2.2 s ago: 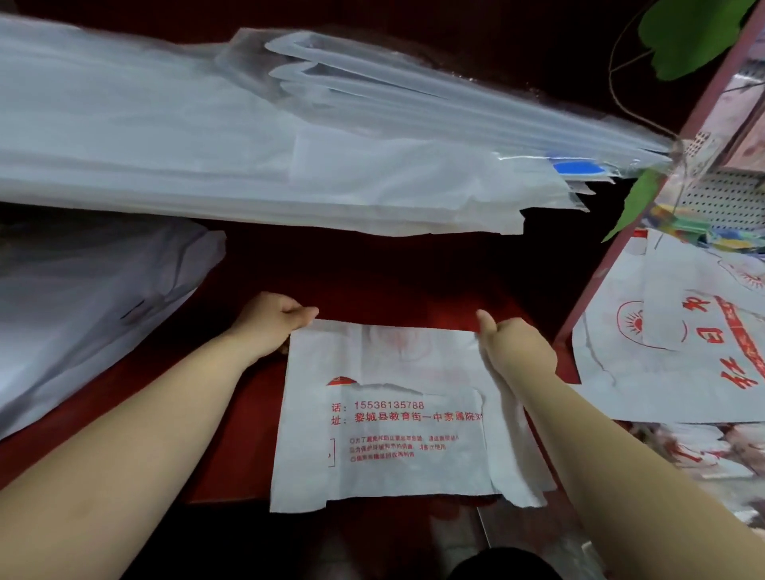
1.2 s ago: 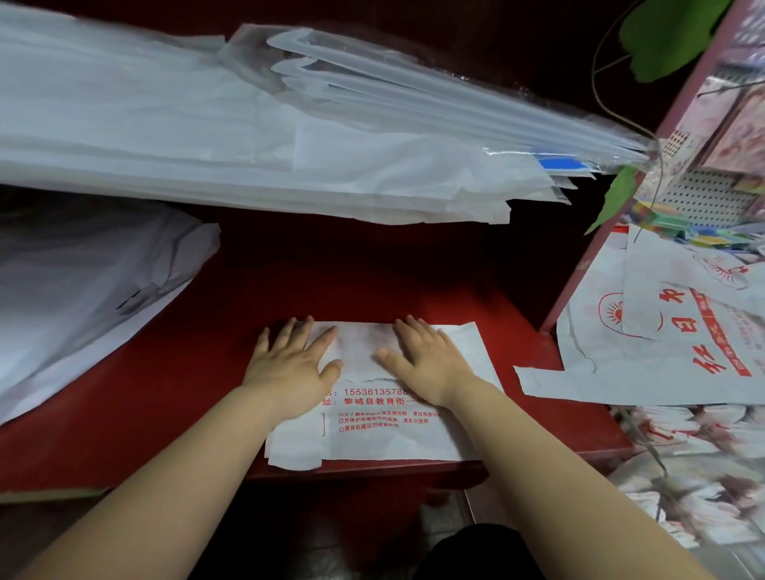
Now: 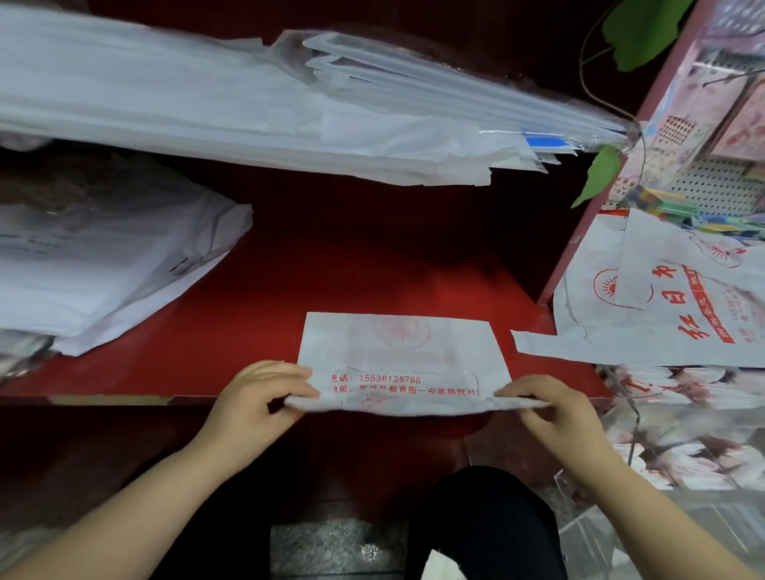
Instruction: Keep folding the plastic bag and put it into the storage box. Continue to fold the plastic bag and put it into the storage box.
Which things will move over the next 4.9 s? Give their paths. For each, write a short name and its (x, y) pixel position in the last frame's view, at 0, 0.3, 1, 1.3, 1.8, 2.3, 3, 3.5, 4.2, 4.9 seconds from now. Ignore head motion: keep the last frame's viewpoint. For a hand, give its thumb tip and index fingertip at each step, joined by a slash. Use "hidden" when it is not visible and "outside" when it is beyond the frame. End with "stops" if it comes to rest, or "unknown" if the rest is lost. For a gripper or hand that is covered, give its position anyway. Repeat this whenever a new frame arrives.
white plastic bag with red print: (403, 368) (405, 357) (398, 350) (406, 349) (413, 341) (365, 343) (375, 355) (384, 348) stops
left hand: (314, 395)/(336, 384) (319, 344)/(280, 365) (326, 319)/(302, 329) (375, 331)/(372, 302) (363, 333)/(367, 302) (338, 348)/(318, 308) (329, 413)/(353, 389) (359, 420)/(378, 376) (365, 349)/(358, 340) (375, 408)/(390, 383)
right hand: (503, 395)/(491, 393) (503, 358)/(521, 385) (489, 324)/(499, 351) (491, 346)/(498, 367) (371, 350)/(384, 319) (435, 361)/(438, 355) (389, 445)/(395, 373) (418, 400)/(402, 383) (434, 356)/(429, 369) (424, 376)/(415, 352)

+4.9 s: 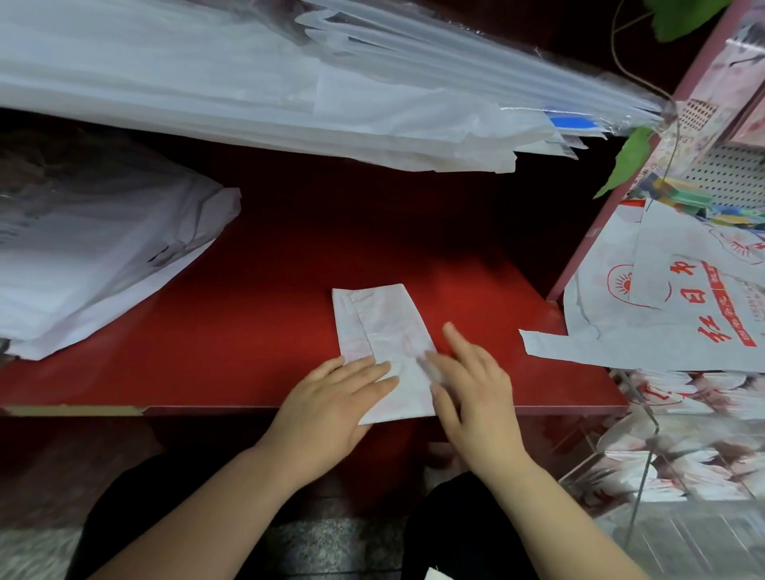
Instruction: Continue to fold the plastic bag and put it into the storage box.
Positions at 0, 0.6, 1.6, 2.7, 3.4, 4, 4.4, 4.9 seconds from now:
white plastic bag with red print: (385, 349) (389, 354) (419, 381) (430, 383) (590, 390) (751, 346) (753, 344) outside
left hand: (375, 419)/(391, 389) (345, 353)/(343, 365) (389, 417)/(406, 380) (419, 446)/(412, 387) (558, 381)/(581, 376) (722, 330)/(732, 339) (727, 324)/(744, 330) outside
right hand: (429, 384)/(419, 355) (421, 359)/(447, 392) (442, 419)/(437, 395) (424, 431)/(440, 385) (619, 408)/(668, 458) outside outside outside

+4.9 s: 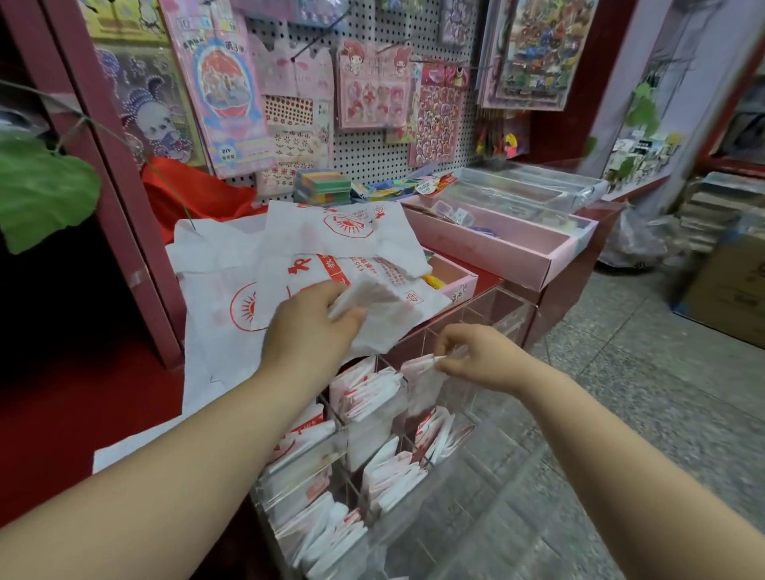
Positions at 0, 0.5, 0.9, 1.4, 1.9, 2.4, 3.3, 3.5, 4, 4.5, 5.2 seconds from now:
white plastic bag with red print: (378, 313) (430, 349) (420, 376) (420, 379) hidden hidden hidden hidden hidden hidden hidden
white plastic bag with red print: (341, 265) (341, 265) (341, 265) (341, 265) (339, 268) (327, 269) (150, 476) (158, 477) outside outside outside
left hand: (356, 299)/(356, 311) (423, 351)/(424, 333) (413, 360)/(412, 328) (174, 499)/(199, 486) outside/(123, 417) outside/(122, 411) outside outside outside unknown
right hand: (432, 361)/(436, 359) (446, 355)/(436, 321) (439, 340)/(422, 337) (409, 337)/(409, 313) (373, 253)/(375, 228) (335, 239)/(338, 246) outside outside outside outside outside

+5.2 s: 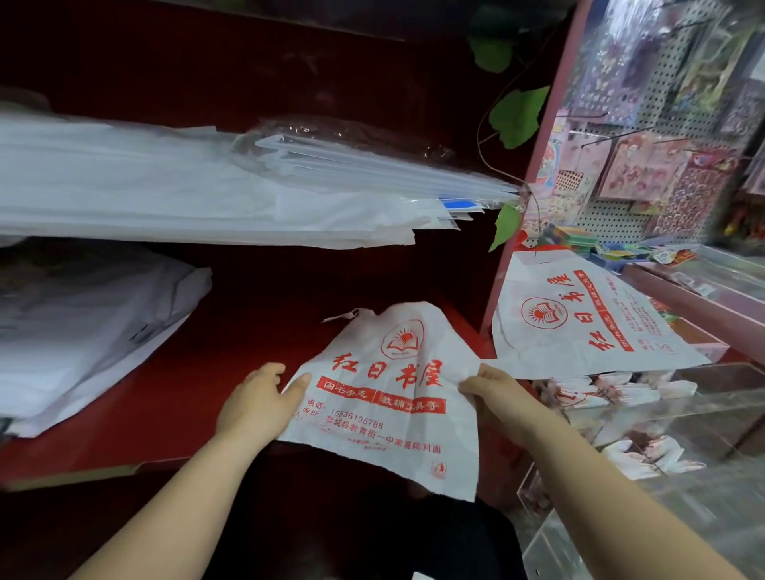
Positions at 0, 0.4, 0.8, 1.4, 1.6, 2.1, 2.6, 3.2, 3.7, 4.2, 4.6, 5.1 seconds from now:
white plastic bag with red print: (385, 395) (400, 441) (404, 464) (398, 459) (393, 459) (403, 442) (393, 411) (380, 411) (361, 409) (340, 408) (334, 411) (343, 407)
left hand: (304, 365)/(284, 356) (351, 389)/(330, 350) (354, 418)/(323, 344) (319, 393)/(315, 369) (320, 397)/(320, 395) (311, 390)/(324, 389) (302, 333)/(299, 315) (283, 307)/(297, 333) (294, 336)/(291, 341) (276, 338)/(270, 308) (297, 371)/(294, 342) (297, 366)/(292, 340)
right hand: (457, 388)/(448, 387) (462, 413)/(456, 418) (469, 396)/(459, 399) (477, 398)/(467, 407) (471, 397)/(461, 405) (484, 382)/(474, 377) (520, 395)/(507, 414) (479, 366)/(474, 351) (431, 343)/(431, 344) (393, 366)/(398, 349) (316, 362)/(329, 331) (397, 356)/(406, 346)

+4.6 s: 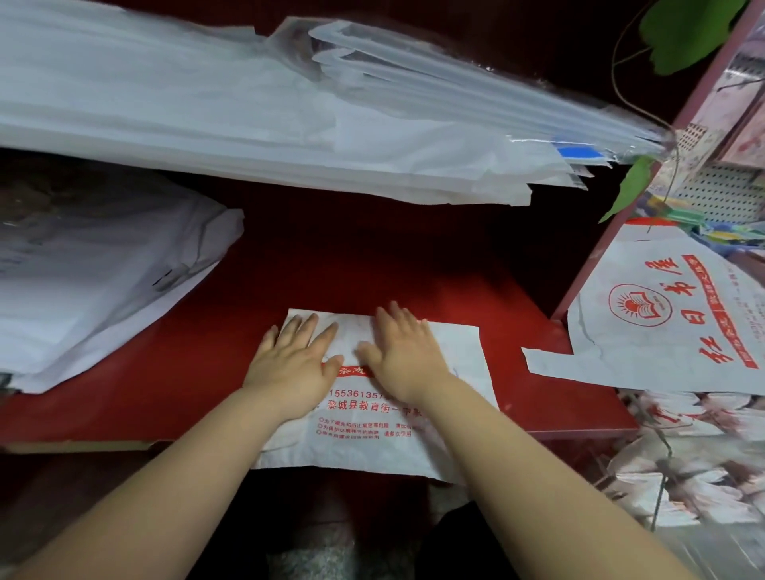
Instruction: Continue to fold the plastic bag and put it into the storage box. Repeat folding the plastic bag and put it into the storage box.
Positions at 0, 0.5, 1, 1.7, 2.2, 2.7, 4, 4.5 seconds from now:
white plastic bag with red print: (377, 395) (387, 392) (383, 400) (387, 371) (380, 369) (368, 368) (367, 396) (359, 382)
left hand: (338, 344)/(335, 308) (338, 339)/(333, 305) (279, 464)/(301, 385) (281, 349)/(279, 364) (281, 349)/(254, 319) (340, 363)/(333, 322) (290, 447)/(299, 414) (311, 445)/(304, 456)
right hand: (361, 337)/(377, 300) (457, 340)/(465, 327) (468, 455)/(461, 405) (489, 370)/(502, 404) (484, 364)/(498, 378) (464, 342)/(474, 335) (435, 350)/(438, 329) (396, 500)/(378, 406)

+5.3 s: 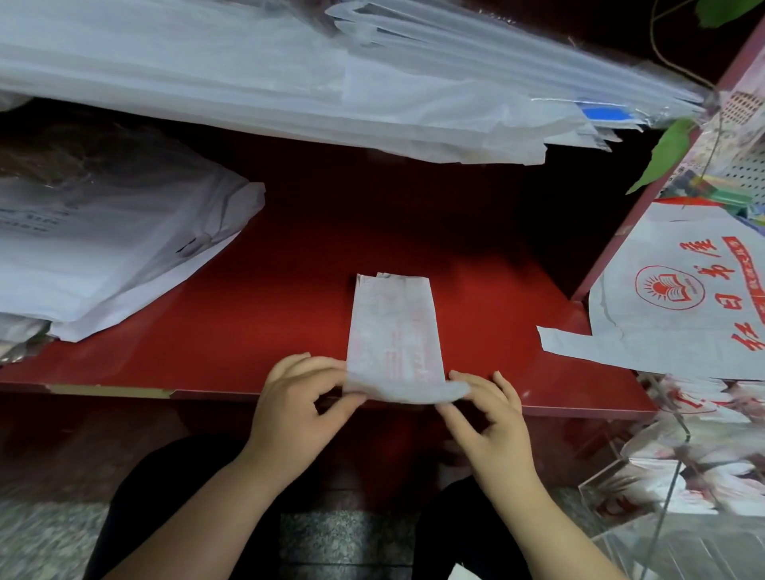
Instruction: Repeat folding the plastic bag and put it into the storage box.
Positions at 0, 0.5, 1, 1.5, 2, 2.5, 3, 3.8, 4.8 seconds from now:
white plastic bag with red print: (396, 343) (394, 343) (400, 359) (407, 349) (402, 346) (407, 362) (411, 351) (410, 403) outside
left hand: (362, 393)/(368, 380) (355, 383)/(365, 337) (342, 406)/(364, 381) (367, 368)/(360, 362) (364, 349)/(346, 319) (381, 425)/(386, 369) (376, 344)/(358, 300) (374, 414)/(402, 391) outside
right hand: (433, 403)/(424, 383) (429, 382)/(428, 346) (450, 409)/(436, 381) (455, 392)/(447, 395) (447, 363)/(450, 348) (422, 419)/(425, 375) (453, 360)/(455, 350) (446, 406)/(432, 389) outside

